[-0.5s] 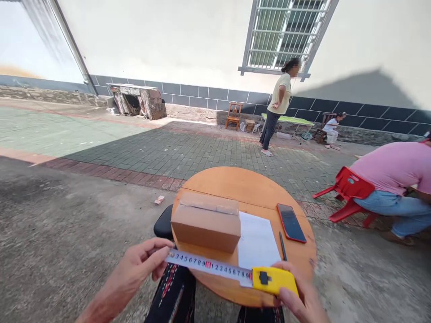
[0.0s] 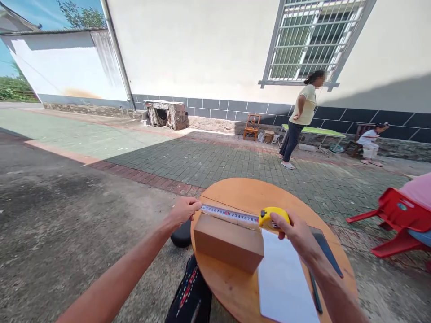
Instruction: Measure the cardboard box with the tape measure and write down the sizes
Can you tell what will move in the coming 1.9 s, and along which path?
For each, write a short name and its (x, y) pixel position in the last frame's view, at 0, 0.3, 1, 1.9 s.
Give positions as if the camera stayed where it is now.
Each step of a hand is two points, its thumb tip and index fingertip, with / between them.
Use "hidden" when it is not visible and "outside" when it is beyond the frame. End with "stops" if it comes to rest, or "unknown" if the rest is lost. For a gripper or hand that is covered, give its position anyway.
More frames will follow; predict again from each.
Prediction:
yellow tape measure: (273, 218) (277, 224) stops
right hand: (272, 212)/(273, 221) (275, 217)/(276, 227) (277, 215)/(276, 222) (279, 218)/(278, 227)

